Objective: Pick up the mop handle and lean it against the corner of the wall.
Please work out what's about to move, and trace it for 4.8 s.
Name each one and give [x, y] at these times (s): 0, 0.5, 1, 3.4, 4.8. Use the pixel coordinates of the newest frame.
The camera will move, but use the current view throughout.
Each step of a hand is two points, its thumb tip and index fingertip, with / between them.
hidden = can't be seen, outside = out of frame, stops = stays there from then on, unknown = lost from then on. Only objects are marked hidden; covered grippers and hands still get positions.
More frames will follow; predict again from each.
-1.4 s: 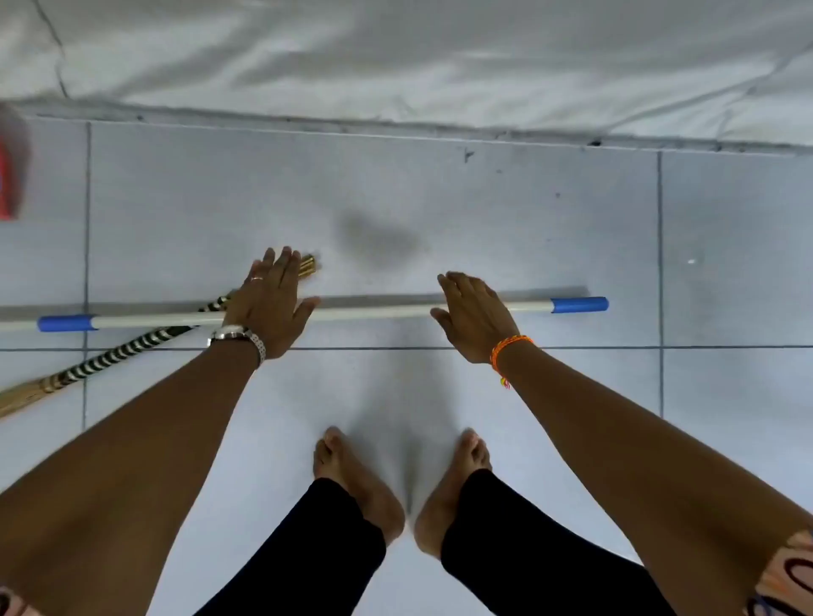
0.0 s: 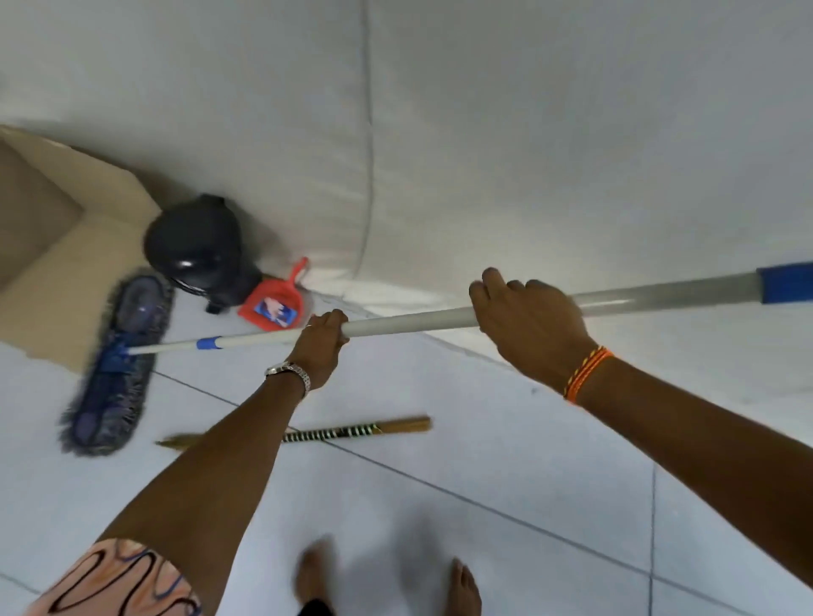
blue flat mop with white handle: [273, 338] outside hidden outside outside
left hand: [340, 338]/[342, 334] outside unknown
right hand: [510, 318]/[498, 307] outside unknown

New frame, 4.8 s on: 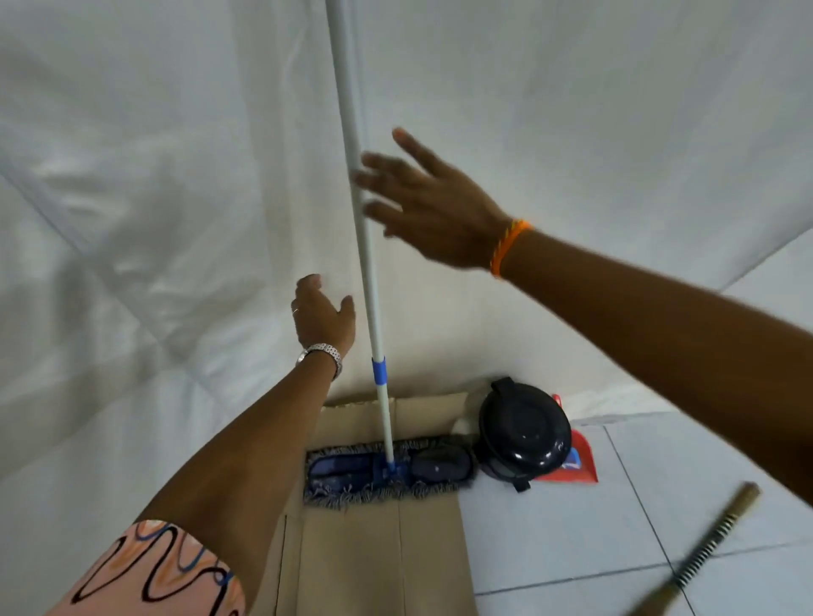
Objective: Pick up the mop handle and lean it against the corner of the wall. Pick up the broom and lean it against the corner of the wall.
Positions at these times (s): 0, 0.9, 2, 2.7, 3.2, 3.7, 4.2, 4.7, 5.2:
straw broom with striped handle: [696, 561] [696, 561] [696, 561] [699, 562] [756, 530] outside outside [586, 561] [373, 476]
left hand: [347, 300]/[321, 283] outside/[697, 572] outside/[772, 506] [705, 573]/[693, 560] [761, 552]/[757, 535] outside outside/[783, 532] [589, 577]/[565, 573] [393, 500]/[382, 493]
right hand: [390, 220]/[376, 198] outside outside [746, 524]/[731, 515] outside/[798, 482] outside outside [695, 559]/[671, 520] [379, 439]/[357, 409]

